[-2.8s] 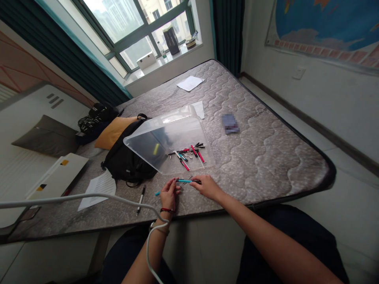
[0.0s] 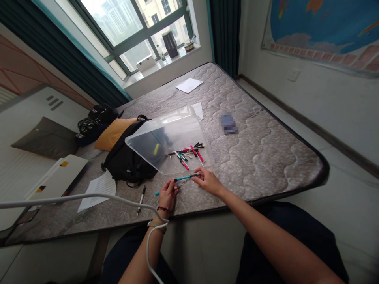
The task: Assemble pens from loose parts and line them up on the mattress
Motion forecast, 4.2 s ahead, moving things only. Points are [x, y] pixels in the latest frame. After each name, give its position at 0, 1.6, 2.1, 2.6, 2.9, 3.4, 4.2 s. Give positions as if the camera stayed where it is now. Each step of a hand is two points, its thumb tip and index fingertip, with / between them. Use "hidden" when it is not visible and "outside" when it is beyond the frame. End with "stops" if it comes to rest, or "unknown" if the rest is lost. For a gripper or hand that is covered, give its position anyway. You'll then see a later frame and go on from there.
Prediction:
turquoise pen with black grip: [186, 177] [186, 178] [186, 180] [184, 183] [183, 203] [129, 206] [127, 207]
right hand: [193, 177]/[195, 176] [194, 175]/[196, 179] [194, 174]/[198, 184] [198, 179]/[197, 177] [197, 195]/[197, 186] [198, 188]/[201, 185] [194, 182]/[202, 182]

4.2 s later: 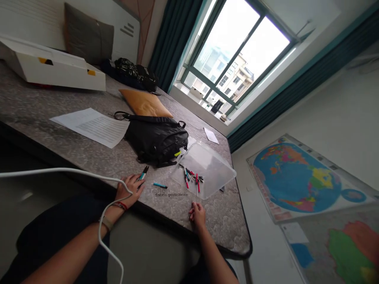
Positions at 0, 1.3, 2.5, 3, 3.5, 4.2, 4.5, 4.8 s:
left hand: [144, 185]/[146, 180] [174, 198]/[179, 200] [199, 240]/[217, 239] [191, 247]/[195, 261] [191, 242]/[197, 255] [174, 195]/[178, 190] [174, 203]/[176, 203] [173, 203]/[177, 199]
right hand: [195, 201]/[193, 204] [197, 198]/[193, 204] [193, 199]/[193, 206] [193, 199]/[193, 205] [193, 199]/[193, 205] [194, 199]/[193, 205] [194, 200]/[193, 206] [191, 188]/[192, 191]

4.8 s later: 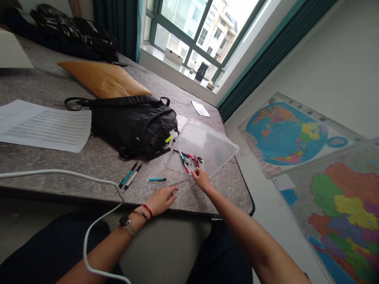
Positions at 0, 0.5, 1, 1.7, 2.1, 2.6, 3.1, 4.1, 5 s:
red pen barrel: [187, 169] [188, 168] [183, 181] [174, 188] [176, 187] [177, 189] [178, 191] [180, 194] [181, 195]
left hand: [176, 197]/[179, 191] [175, 197]/[179, 184] [174, 192]/[175, 177] [174, 190]/[180, 189] [175, 186]/[180, 184] [180, 191]/[181, 189] [177, 192]/[181, 191] [179, 195]/[179, 196] [180, 195]/[180, 196]
right hand: [191, 173]/[193, 176] [189, 171]/[190, 171] [188, 182]/[187, 182] [190, 181]/[189, 181] [180, 188]/[177, 188] [188, 179]/[188, 178] [194, 164]/[195, 164] [193, 160]/[193, 160] [198, 159]/[197, 159]

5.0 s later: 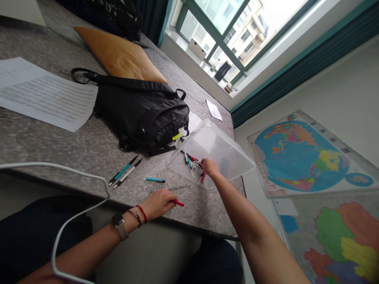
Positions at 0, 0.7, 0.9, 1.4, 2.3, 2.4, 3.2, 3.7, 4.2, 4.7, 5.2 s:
red pen barrel: [178, 203] [179, 202] [180, 202] [179, 198] [178, 194] [179, 194] [180, 194] [179, 193] [180, 194] [179, 190] [179, 194]
left hand: [177, 204]/[177, 205] [177, 204]/[176, 204] [176, 204]/[176, 204] [177, 202]/[176, 203] [180, 198]/[180, 200] [180, 199]/[180, 201] [181, 199]/[180, 201] [180, 196]/[182, 197] [180, 197]/[181, 198] [180, 193]/[181, 194] [181, 197]/[182, 198]
right hand: [203, 164]/[201, 164] [203, 163]/[201, 162] [201, 165]/[200, 164] [200, 169]/[198, 170] [187, 189]/[186, 187] [188, 190]/[188, 188] [190, 195]/[192, 188] [196, 164]/[193, 163] [194, 164]/[191, 164] [192, 172]/[192, 171] [188, 194]/[188, 192]

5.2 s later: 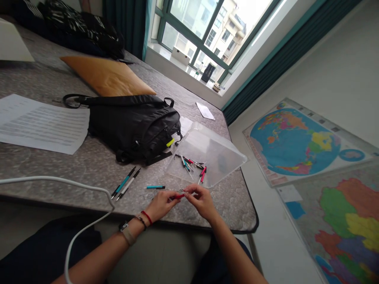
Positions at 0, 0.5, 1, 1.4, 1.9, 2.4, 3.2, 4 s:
thin white ink refill: hidden hidden hidden [193, 173] [194, 177] [192, 197] [184, 191] [177, 187]
right hand: [186, 194]/[186, 192] [185, 195]/[185, 185] [192, 178]/[193, 178] [192, 177]/[192, 175] [193, 186]/[194, 176] [192, 200]/[193, 192] [185, 197]/[190, 182] [198, 201]/[196, 200]

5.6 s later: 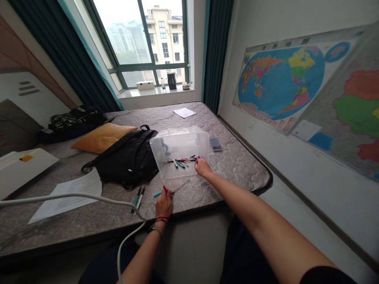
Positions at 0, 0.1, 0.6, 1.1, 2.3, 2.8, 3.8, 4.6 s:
red pen barrel: [165, 191] [165, 190] [169, 191] [169, 190] [174, 189] stops
red and black pen top: hidden hidden hidden hidden [183, 173] [183, 175] [178, 181] [180, 180]
right hand: [197, 165]/[196, 164] [196, 161]/[196, 159] [195, 155]/[196, 156] [196, 155]/[195, 157] [185, 174]/[184, 171] [184, 176]/[184, 173] [176, 182]/[178, 179] [183, 180]/[181, 174]

